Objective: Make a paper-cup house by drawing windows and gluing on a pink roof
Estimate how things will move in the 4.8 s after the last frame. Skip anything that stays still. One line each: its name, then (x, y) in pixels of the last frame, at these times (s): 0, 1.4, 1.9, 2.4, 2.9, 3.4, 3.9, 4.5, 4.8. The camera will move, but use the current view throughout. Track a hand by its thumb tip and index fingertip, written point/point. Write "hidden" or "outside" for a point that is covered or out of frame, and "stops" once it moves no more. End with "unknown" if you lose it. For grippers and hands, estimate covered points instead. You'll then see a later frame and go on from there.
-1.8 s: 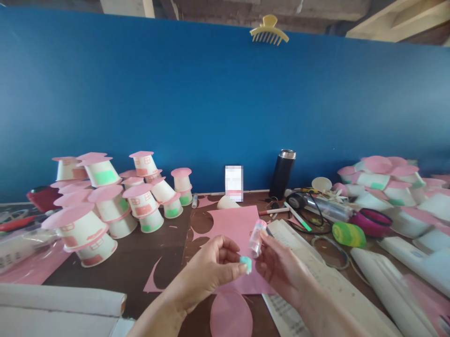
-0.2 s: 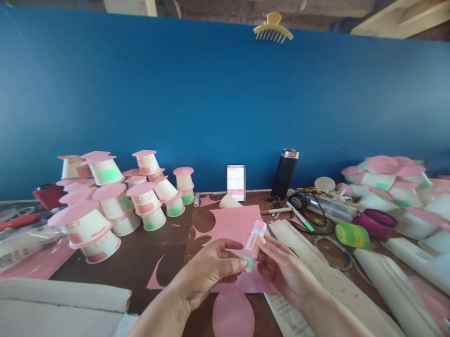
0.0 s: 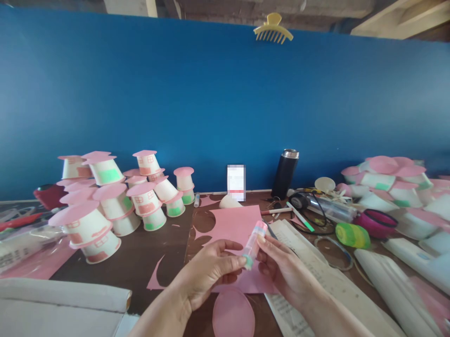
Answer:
small teal glue stick insert: (247, 262) hidden (206, 248) (227, 240) (237, 244) (238, 246) (238, 245) (219, 254) (220, 245)
left hand: (247, 256)/(242, 248) (205, 239)/(207, 246) (211, 250)/(204, 245) (225, 244)/(226, 240) (237, 247)/(235, 243) (239, 250)/(237, 244) (239, 249)/(239, 243) (231, 234)/(229, 239) (222, 241)/(223, 231)
right hand: (258, 236)/(254, 240) (264, 230)/(264, 236) (263, 231)/(262, 239) (261, 233)/(259, 236) (260, 234)/(258, 235) (259, 235)/(255, 236) stops

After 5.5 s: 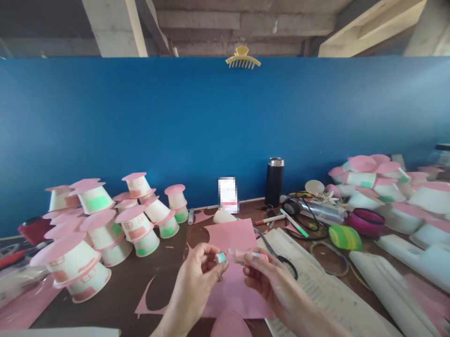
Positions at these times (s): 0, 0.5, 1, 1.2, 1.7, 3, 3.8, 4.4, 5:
pink and clear glue stick tube: (245, 257) (245, 256) (244, 261) (244, 261) (242, 262) (246, 262) (242, 254) (245, 255) (254, 316)
small teal glue stick insert: (221, 257) (222, 253) (226, 257) (227, 258) (229, 258) (231, 255) (223, 258) (228, 257) outside
left hand: (229, 260)/(219, 254) (224, 255)/(221, 249) (227, 261)/(225, 252) (228, 262)/(227, 253) (226, 261)/(224, 244) (235, 269)/(221, 236) (232, 260)/(227, 254) (235, 277)/(230, 254) outside/(228, 331)
right hand: (247, 253)/(248, 255) (247, 253)/(247, 255) (246, 255)/(247, 260) (246, 255)/(247, 261) (245, 256)/(246, 265) (250, 244)/(254, 270) (254, 244)/(250, 248) (249, 253)/(250, 254) (247, 311)/(259, 310)

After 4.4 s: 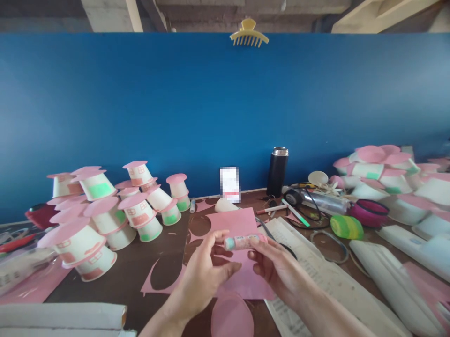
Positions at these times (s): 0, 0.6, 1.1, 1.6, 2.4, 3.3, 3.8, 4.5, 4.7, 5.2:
pink and clear glue stick tube: (247, 242) (255, 296) (249, 304) (248, 315) (281, 240) (275, 236) stops
small teal glue stick insert: (230, 243) (254, 332) outside outside outside outside outside outside outside (250, 327)
left hand: (237, 262)/(231, 240) outside/(229, 309) outside/(228, 310) outside/(226, 314) outside/(229, 309) outside/(228, 307) (212, 328)/(230, 308) (213, 328)/(229, 306) (213, 329)/(230, 307) (210, 325)/(229, 307)
right hand: (251, 239)/(251, 241) (247, 292)/(259, 291) (241, 295)/(252, 295) (241, 325)/(248, 311) (274, 218)/(283, 233) (258, 248)/(258, 246) outside/(234, 335) outside/(232, 330) outside outside/(249, 319)

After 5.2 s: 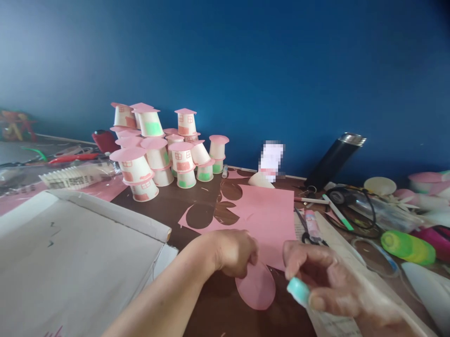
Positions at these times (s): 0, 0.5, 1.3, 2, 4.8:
small teal glue stick insert: (298, 291) (325, 259) (314, 254) (298, 286) hidden
pink paper circle with a slit: (256, 286) (251, 282) (248, 286) (246, 281) (244, 288)
left hand: (240, 271)/(255, 266) (258, 265)/(272, 265) (254, 267)/(266, 268) (253, 271)/(265, 274) (244, 269)/(260, 281)
right hand: (309, 303)/(294, 284) (339, 257)/(312, 249) (330, 254)/(306, 246) (313, 300)/(295, 282) outside

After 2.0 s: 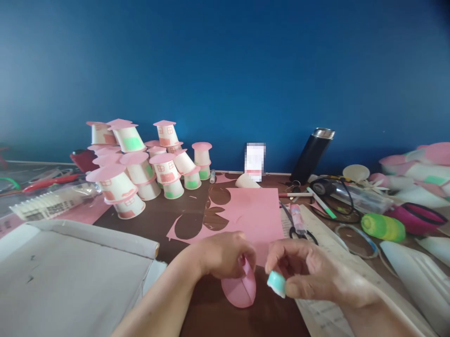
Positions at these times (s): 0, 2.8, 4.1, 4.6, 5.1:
small teal glue stick insert: (277, 283) hidden outside (254, 282) (242, 286)
left hand: (242, 273)/(254, 275) (234, 273)/(250, 283) (224, 275)/(229, 263) (222, 272)/(229, 261) (221, 273)/(228, 263)
right hand: (288, 294)/(275, 278) outside outside (256, 291)/(248, 281) (250, 287)/(239, 283)

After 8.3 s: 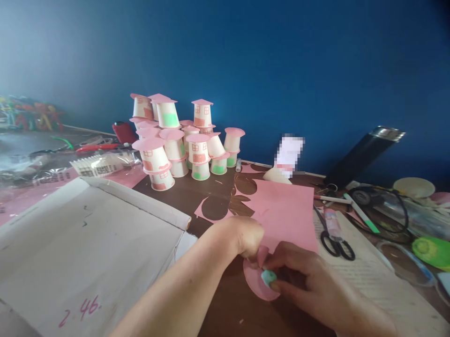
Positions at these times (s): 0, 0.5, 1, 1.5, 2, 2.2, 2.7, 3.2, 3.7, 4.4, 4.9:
small teal glue stick insert: (269, 277) (283, 280) (288, 286) (266, 276) (279, 276) (264, 274) (281, 279) (282, 278) (284, 286) (278, 280) (275, 283)
right hand: (274, 279)/(264, 274) (288, 282)/(275, 276) (291, 289)/(278, 282) (275, 280)/(264, 275) (281, 276)/(273, 271) (272, 278)/(261, 272) (286, 280)/(274, 271) (284, 281)/(277, 275) (284, 290)/(274, 281) (280, 280)/(271, 270) (275, 282)/(267, 273)

